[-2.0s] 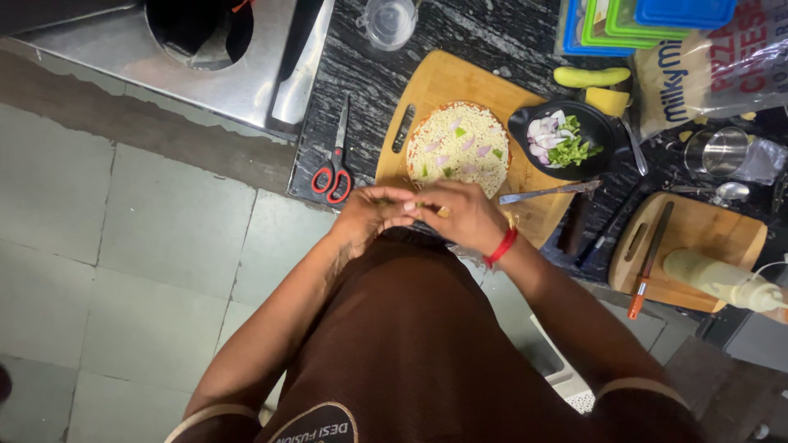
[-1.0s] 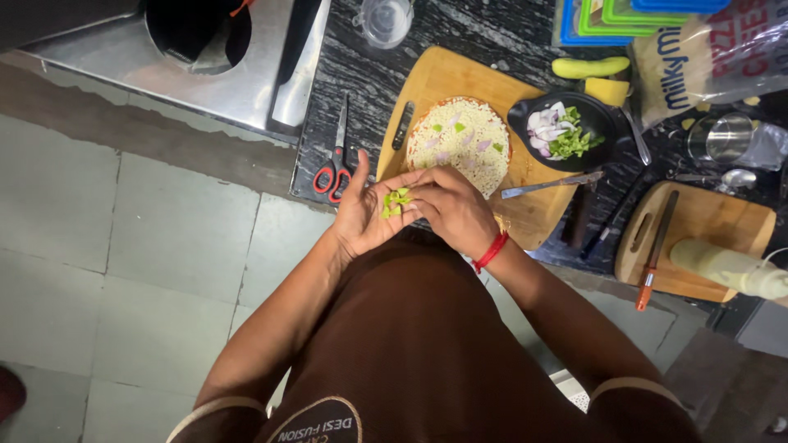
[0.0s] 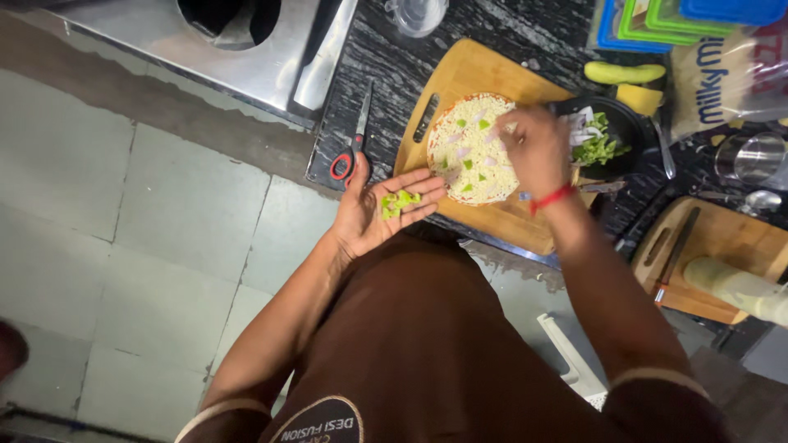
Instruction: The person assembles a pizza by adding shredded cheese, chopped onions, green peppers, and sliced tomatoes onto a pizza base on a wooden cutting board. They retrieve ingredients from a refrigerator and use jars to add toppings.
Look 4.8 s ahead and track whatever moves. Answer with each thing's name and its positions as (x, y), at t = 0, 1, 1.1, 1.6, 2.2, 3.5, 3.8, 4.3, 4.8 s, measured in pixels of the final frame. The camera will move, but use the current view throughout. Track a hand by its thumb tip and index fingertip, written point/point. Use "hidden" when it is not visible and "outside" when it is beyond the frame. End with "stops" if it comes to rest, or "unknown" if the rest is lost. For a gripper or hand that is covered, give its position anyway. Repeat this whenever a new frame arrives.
handful of chopped green pepper: (398, 203) (384, 212) (383, 212) (410, 206) (390, 199) (385, 207) (467, 196) (628, 174) (609, 152)
left hand: (356, 154)/(430, 173) (376, 177)/(411, 191) (374, 176)/(410, 191) (361, 155)/(442, 179) (374, 149)/(426, 166) (349, 161)/(413, 185) (439, 174)/(466, 193) (395, 160)/(435, 175) (265, 207)/(294, 218)
right hand: (495, 129)/(486, 124) (524, 173)/(526, 163) (515, 177)/(522, 167) (459, 210)/(457, 199) (411, 191)/(404, 181) (496, 147)/(505, 135) (471, 185)/(448, 175) (661, 144)/(638, 148) (649, 140)/(647, 139)

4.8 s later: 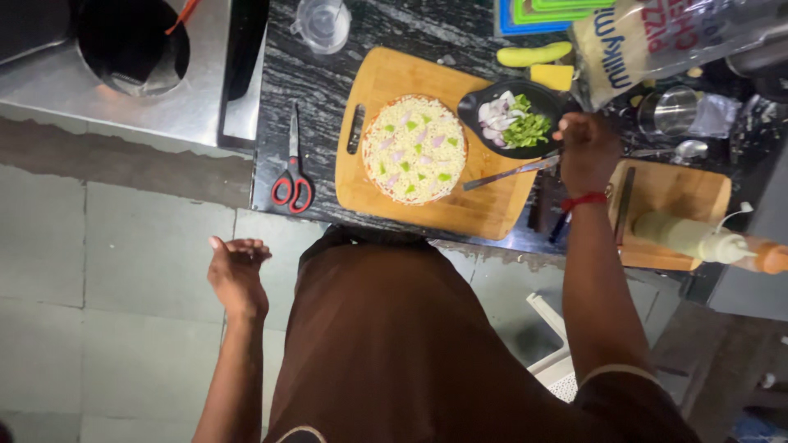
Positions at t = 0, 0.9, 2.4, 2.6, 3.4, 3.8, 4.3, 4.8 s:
left hand: (211, 241)/(245, 246) (259, 232)/(272, 241) (150, 331)/(169, 330) (80, 339)/(104, 331) outside outside outside outside
right hand: (563, 110)/(562, 109) (452, 191)/(453, 187) (223, 256)/(208, 240) (164, 266)/(150, 250) outside outside outside outside

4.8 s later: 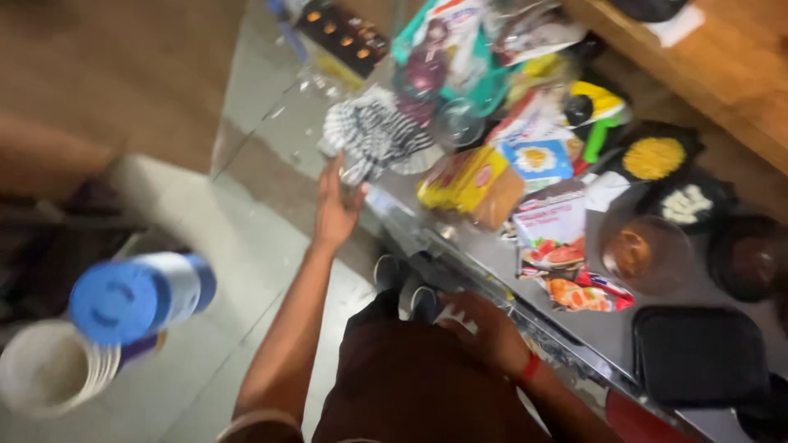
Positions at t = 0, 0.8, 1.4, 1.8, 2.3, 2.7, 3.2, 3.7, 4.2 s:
left hand: (370, 187)/(338, 149) (211, 341)/(201, 335) (425, 313)/(421, 287) outside/(590, 422) outside outside outside outside outside
right hand: (446, 324)/(444, 300) (377, 145)/(375, 121) outside outside outside outside outside outside outside

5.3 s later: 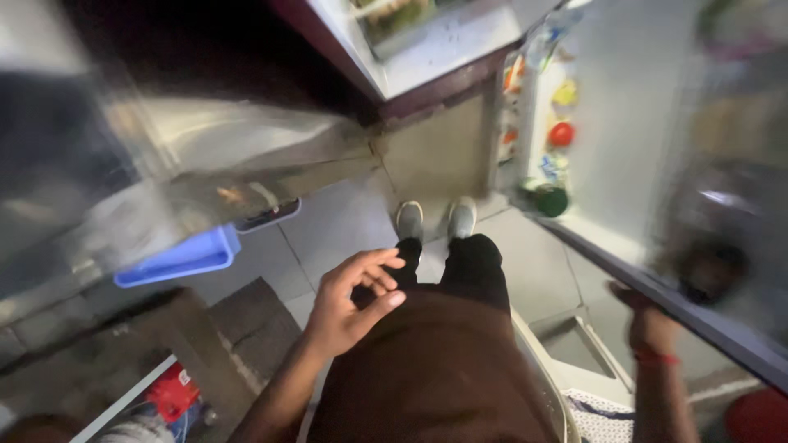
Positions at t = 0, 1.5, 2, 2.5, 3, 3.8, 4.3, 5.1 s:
maroon refrigerator door: (659, 172) (646, 73) (646, 73) (646, 73) (646, 73) (646, 73) outside outside
green-lidded jar of green pickles: hidden hidden hidden (601, 71) (571, 224) outside outside outside
glass jar of red pepper slices: hidden hidden hidden hidden hidden (529, 43) (410, 256) (556, 208)
green jar lid: hidden hidden hidden hidden hidden (536, 32) (413, 257) (549, 205)
left hand: (401, 297)/(396, 254) (425, 247)/(413, 236) (422, 32)/(418, 8) (379, 4)/(370, 7) outside/(403, 9) (579, 54)/outside (433, 280)/(419, 223) (592, 220)/(578, 156)

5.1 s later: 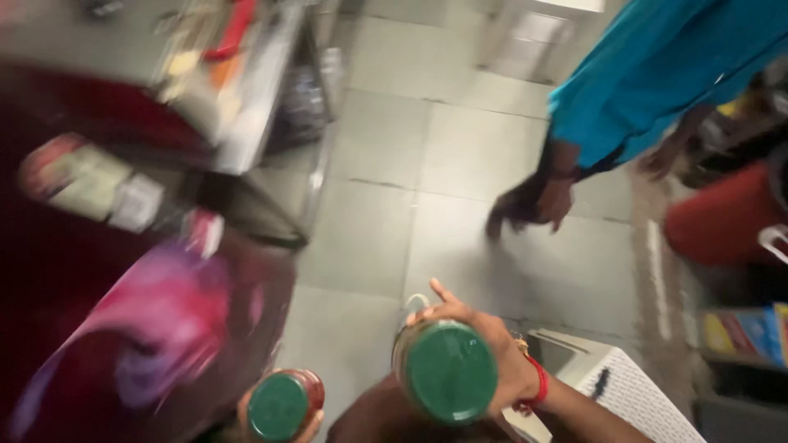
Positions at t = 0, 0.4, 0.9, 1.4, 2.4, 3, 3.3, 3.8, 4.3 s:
green-lidded jar of green pickles: (443, 365) (558, 224) (688, 216) outside outside outside stops
glass jar of red pepper slices: (287, 401) (441, 167) (657, 63) outside outside outside outside outside outside
green jar lid: (278, 406) (411, 181) (614, 85) outside outside outside outside outside outside
left hand: (317, 376)/(266, 358) (459, 187)/(438, 148) (635, 91)/(654, 58) outside outside outside outside outside outside
right hand: (453, 413)/(425, 314) (532, 231)/(581, 191) (665, 185)/(706, 202) outside outside outside outside outside outside

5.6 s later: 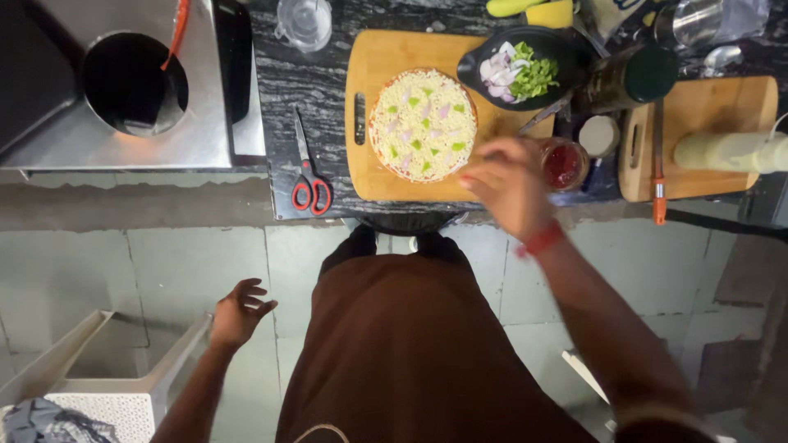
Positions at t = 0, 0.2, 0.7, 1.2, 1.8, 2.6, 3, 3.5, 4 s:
red pepper slice: (464, 181) (450, 173) (420, 156) stops
red pepper slice: hidden hidden hidden hidden (569, 173) (403, 115) stops
left hand: (279, 299)/(261, 276) (296, 307)/(278, 289) (310, 299)/(291, 286) (321, 271)/(302, 256) (319, 271)/(300, 257) (295, 291)/(278, 282) (301, 284)/(286, 274) (314, 260)/(297, 246) (310, 276)/(292, 264)
right hand: (464, 182)/(468, 173) (425, 151)/(429, 148) (592, 165)/(597, 154) (537, 171)/(541, 161) (571, 177)/(579, 167) (405, 111)/(404, 111) (570, 134)/(576, 122) (547, 171)/(543, 161) (560, 152)/(561, 144)

